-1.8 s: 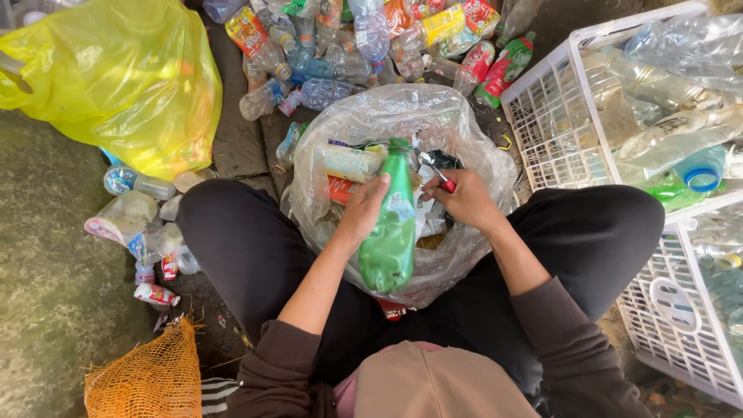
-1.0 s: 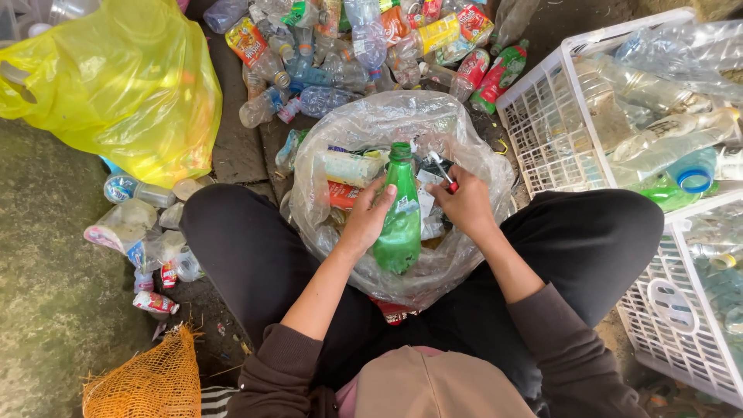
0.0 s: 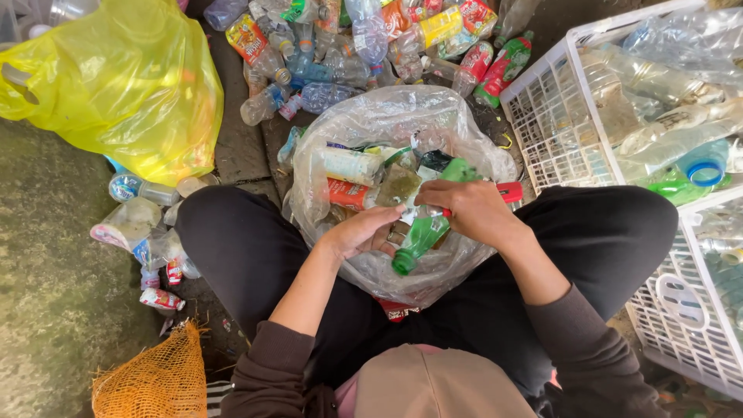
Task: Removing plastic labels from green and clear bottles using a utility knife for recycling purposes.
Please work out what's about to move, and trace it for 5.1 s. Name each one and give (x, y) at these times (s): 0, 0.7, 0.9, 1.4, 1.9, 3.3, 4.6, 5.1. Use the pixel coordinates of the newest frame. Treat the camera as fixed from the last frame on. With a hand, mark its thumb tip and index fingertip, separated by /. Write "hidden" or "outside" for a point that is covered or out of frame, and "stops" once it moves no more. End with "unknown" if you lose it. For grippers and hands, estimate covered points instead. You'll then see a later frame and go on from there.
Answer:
crumpled green plastic bottle: (434, 216) (398, 162) (401, 162) (405, 155) (403, 159) (387, 163) (394, 155) (393, 152)
red utility knife: (478, 202) (466, 221) (460, 224) (459, 215) (458, 212) (445, 212) (452, 214) (455, 211)
left hand: (401, 209)/(415, 213) (409, 219)/(408, 197) (416, 227)/(409, 189) (414, 210)/(407, 189) (412, 203)/(402, 196) (416, 206)/(389, 185) (414, 197)/(397, 196) (415, 190)/(398, 186)
right hand: (443, 205)/(422, 206) (424, 196)/(426, 204) (420, 204)/(431, 221) (422, 195)/(431, 210) (421, 192)/(429, 207) (424, 191)/(429, 213) stops

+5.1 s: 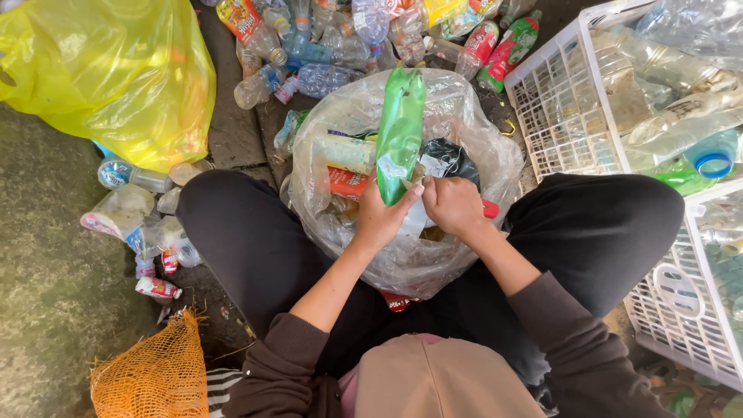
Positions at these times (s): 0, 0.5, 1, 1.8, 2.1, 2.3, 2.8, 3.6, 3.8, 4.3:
crumpled green plastic bottle: (399, 137) (404, 138) (407, 136) (395, 142) (381, 139) (392, 131) (356, 150) (351, 159) (349, 160) (353, 170)
red utility knife: (461, 199) (461, 198) (461, 203) (446, 190) (441, 185) (439, 192) (438, 212) (426, 217) (430, 218) (432, 219)
left hand: (423, 177)/(405, 173) (422, 183)/(404, 170) (415, 182)/(400, 169) (421, 182)/(391, 168) (353, 155)/(388, 165) (389, 158)/(389, 141) (408, 203)/(399, 150) (361, 186)/(356, 120) (363, 186)/(355, 121) (392, 209)/(350, 138)
right hand: (426, 180)/(438, 202) (425, 181)/(437, 201) (426, 178)/(436, 200) (420, 180)/(424, 201) (429, 185)/(425, 188) (428, 174)/(414, 166) (420, 192)/(402, 159) (403, 211)/(395, 164) (397, 210)/(389, 166) (412, 207)/(395, 166)

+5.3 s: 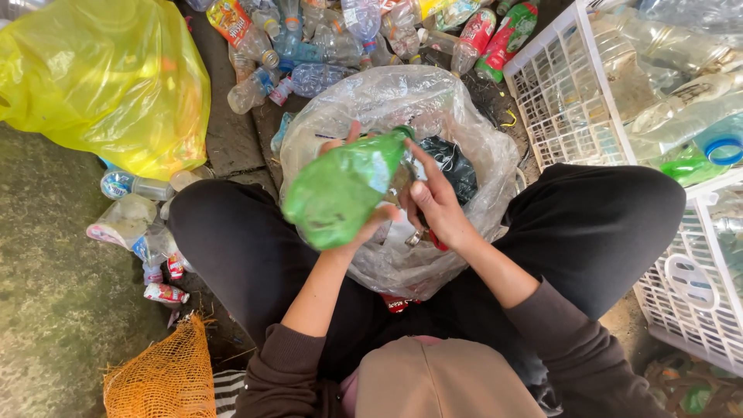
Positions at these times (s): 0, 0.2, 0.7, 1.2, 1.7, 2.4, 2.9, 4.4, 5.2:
crumpled green plastic bottle: (346, 187) (395, 193) (382, 195) (382, 210) (383, 213) (379, 214) (379, 215) (349, 176) (331, 172)
red utility knife: (430, 229) (442, 197) (448, 204) (461, 214) (457, 216) (458, 212) (457, 209) (419, 200) (406, 220)
left hand: (408, 200)/(386, 131) (414, 213)/(398, 147) (370, 199)/(399, 180) (361, 223)/(408, 206) (364, 219)/(407, 210) (359, 215)/(407, 221) (354, 214)/(404, 223) (359, 170)/(358, 134) (341, 176)/(338, 134)
right hand: (416, 184)/(409, 143) (407, 184)/(432, 120) (433, 206)/(419, 160) (431, 228)/(409, 185) (434, 228)/(414, 184) (429, 225)/(405, 185) (424, 217)/(401, 186) (386, 215)/(389, 179) (383, 221)/(378, 173)

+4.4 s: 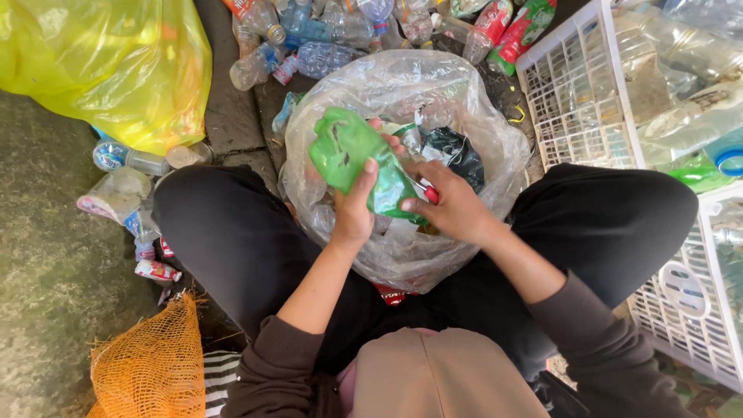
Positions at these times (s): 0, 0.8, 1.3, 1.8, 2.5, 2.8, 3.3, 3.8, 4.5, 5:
crumpled green plastic bottle: (365, 166) (346, 161) (347, 162) (343, 160) (348, 161) (351, 162) (351, 167) (344, 159) stops
red utility knife: (433, 195) (419, 215) (423, 214) (429, 216) (427, 225) (427, 218) (429, 220) (433, 209) (444, 207) (423, 220)
left hand: (376, 160)/(375, 121) (357, 166)/(356, 121) (355, 171)/(358, 122) (344, 158)/(346, 122) (357, 160)/(349, 124) (358, 163)/(361, 123) (360, 174)/(359, 128) (345, 158)/(345, 124) (333, 149)/(346, 123) (362, 170)/(340, 121)
right hand: (398, 208)/(403, 171) (395, 214)/(393, 164) (395, 211)/(395, 157) (396, 191)/(383, 155) (406, 182)/(394, 162) (385, 206)/(396, 160) (386, 196)/(394, 164) (397, 180)/(393, 165) (391, 188)/(394, 169) (401, 198)/(400, 154)

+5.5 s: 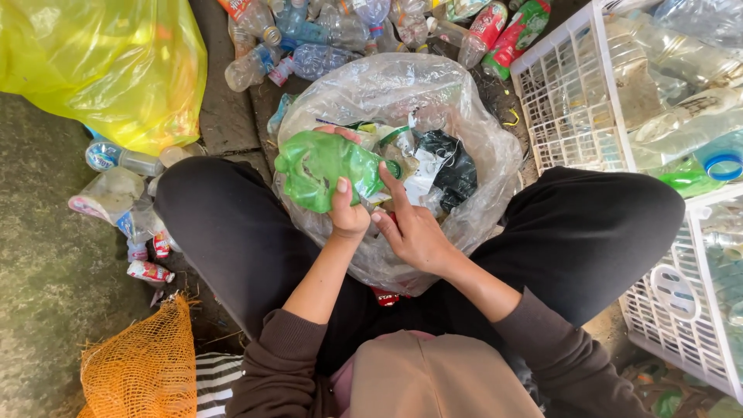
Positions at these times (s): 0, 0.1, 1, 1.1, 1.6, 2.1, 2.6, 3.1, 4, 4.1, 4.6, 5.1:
crumpled green plastic bottle: (333, 171) (334, 169) (338, 172) (338, 172) (336, 173) (334, 164) (335, 156) (329, 158) (331, 154) (330, 152) (333, 152) (316, 160)
red utility knife: (404, 225) (404, 225) (411, 228) (410, 230) (408, 232) (403, 234) (404, 229) (398, 228) (402, 225) (402, 223) (405, 230) (410, 208)
left hand: (364, 184)/(336, 131) (367, 184)/(335, 132) (368, 194)/(342, 135) (366, 190)/(342, 135) (357, 191)/(348, 141) (346, 172)/(355, 148) (346, 157)/(338, 142) (345, 156)/(305, 134) (345, 152)/(324, 134) (350, 153)/(325, 136) (341, 150)/(341, 150) (322, 153)/(297, 134)
right hand: (376, 216)/(381, 164) (378, 214)/(381, 165) (385, 218)/(388, 230) (381, 218)/(390, 226) (386, 215)/(387, 228) (381, 215)/(384, 223) (384, 199)/(386, 211) (376, 206)/(380, 218) (375, 201)/(382, 213) (376, 198)/(381, 209) (382, 202)/(382, 217) (382, 176)/(389, 192)

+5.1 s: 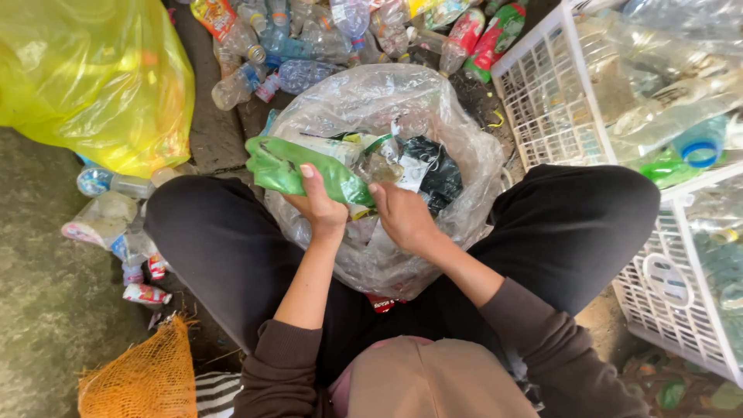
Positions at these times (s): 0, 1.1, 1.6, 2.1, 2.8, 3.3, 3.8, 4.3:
crumpled green plastic bottle: (308, 173) (314, 179) (345, 169) (379, 139) (398, 142) (391, 136) (390, 133) (383, 132)
red utility knife: (402, 216) (399, 227) (417, 201) (439, 199) (462, 191) (447, 194) stops
left hand: (312, 166)/(288, 149) (317, 179)/(297, 161) (332, 128)/(316, 140) (391, 171)/(363, 135) (406, 176)/(377, 139) (399, 173)/(384, 162) (402, 174)/(379, 149) (397, 171)/(378, 149)
right hand: (373, 185)/(381, 201) (375, 193)/(372, 214) (383, 216)/(390, 180) (434, 167)/(415, 196) (418, 170)/(429, 186) (414, 159)/(422, 185) (410, 163)/(419, 190) (409, 168)/(419, 191)

